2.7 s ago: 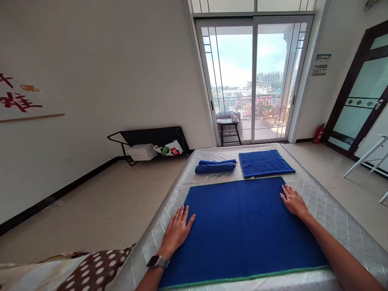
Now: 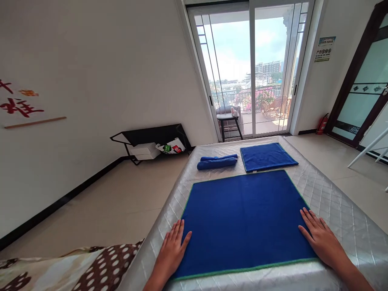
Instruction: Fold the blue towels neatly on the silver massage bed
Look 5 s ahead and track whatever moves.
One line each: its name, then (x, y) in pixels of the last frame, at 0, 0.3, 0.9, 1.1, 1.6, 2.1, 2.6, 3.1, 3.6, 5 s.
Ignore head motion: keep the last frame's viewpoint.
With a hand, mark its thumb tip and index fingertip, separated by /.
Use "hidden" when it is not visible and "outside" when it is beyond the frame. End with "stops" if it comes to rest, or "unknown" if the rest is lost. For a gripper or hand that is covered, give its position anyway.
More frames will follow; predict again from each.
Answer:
left hand: (189, 233)/(185, 219) (189, 236)/(185, 220) (232, 208)/(227, 195) (253, 195)/(247, 185) (202, 197)/(195, 190) (202, 199)/(196, 191) (244, 186)/(244, 179) (202, 188)/(199, 181) (215, 184)/(211, 178) (205, 190)/(201, 183)
right hand: (299, 227)/(297, 210) (292, 206)/(288, 195) (280, 186)/(279, 178) (280, 186)/(280, 178) (280, 186)/(280, 178) (277, 176)/(278, 169) stops

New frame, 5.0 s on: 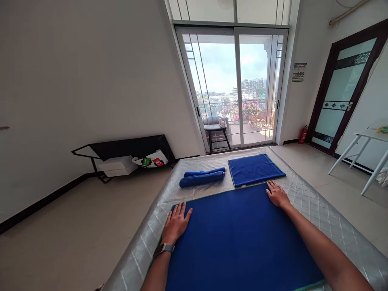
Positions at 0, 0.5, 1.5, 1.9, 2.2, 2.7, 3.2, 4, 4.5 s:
left hand: (189, 211)/(184, 203) (183, 210)/(174, 204) (183, 222)/(175, 214) (184, 222)/(176, 213) (186, 215)/(176, 211) (189, 209)/(187, 201) (184, 232)/(182, 219) (229, 238)/(227, 219) (171, 263)/(171, 246)
right hand: (266, 188)/(267, 181) (266, 188)/(266, 181) (266, 188)/(267, 181) (271, 195)/(269, 187) (274, 201)/(273, 192) stops

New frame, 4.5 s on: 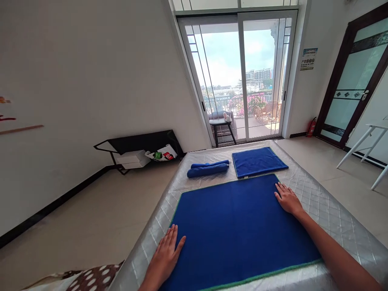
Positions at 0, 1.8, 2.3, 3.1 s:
left hand: (181, 240)/(181, 227) (198, 249)/(197, 232) (314, 265)/(303, 256) (326, 273)/(328, 257)
right hand: (275, 192)/(275, 183) (294, 241)/(291, 224) (315, 245)/(308, 236) (302, 210)/(296, 209)

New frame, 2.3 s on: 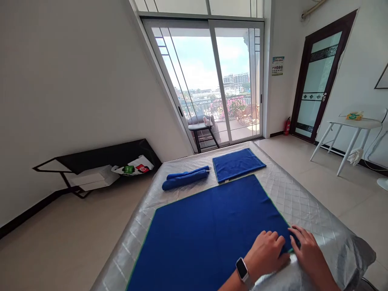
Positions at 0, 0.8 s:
left hand: (289, 253)/(281, 247) (297, 258)/(300, 243)
right hand: (290, 234)/(285, 228) (278, 204)/(273, 204)

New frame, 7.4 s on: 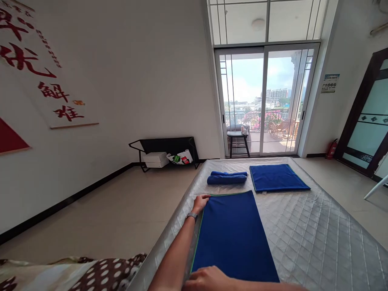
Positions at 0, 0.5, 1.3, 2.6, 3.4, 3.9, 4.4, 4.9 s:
left hand: (211, 197)/(212, 196) (209, 197)/(211, 193) (226, 208)/(225, 199) (217, 200)/(211, 194) (222, 202)/(217, 196) (218, 202)/(213, 195) (226, 203)/(223, 195) (236, 211)/(233, 203)
right hand: outside outside (243, 202)/(243, 193) (243, 201)/(245, 192) (243, 200)/(245, 192) (244, 202)/(246, 193) stops

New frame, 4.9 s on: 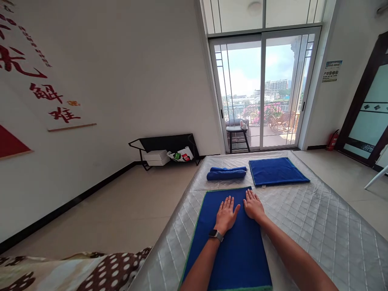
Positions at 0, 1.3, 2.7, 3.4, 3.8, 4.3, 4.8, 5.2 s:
left hand: (236, 205)/(233, 197) (247, 214)/(245, 204) (241, 220)/(234, 208) (204, 235)/(198, 222) (230, 243)/(227, 224) (224, 256)/(222, 234) (203, 261)/(200, 240) (205, 260)/(200, 239)
right hand: (244, 199)/(246, 190) (244, 215)/(245, 202) (247, 232)/(249, 216) (246, 251)/(250, 231) (245, 256)/(250, 235) (245, 256)/(250, 235) unknown

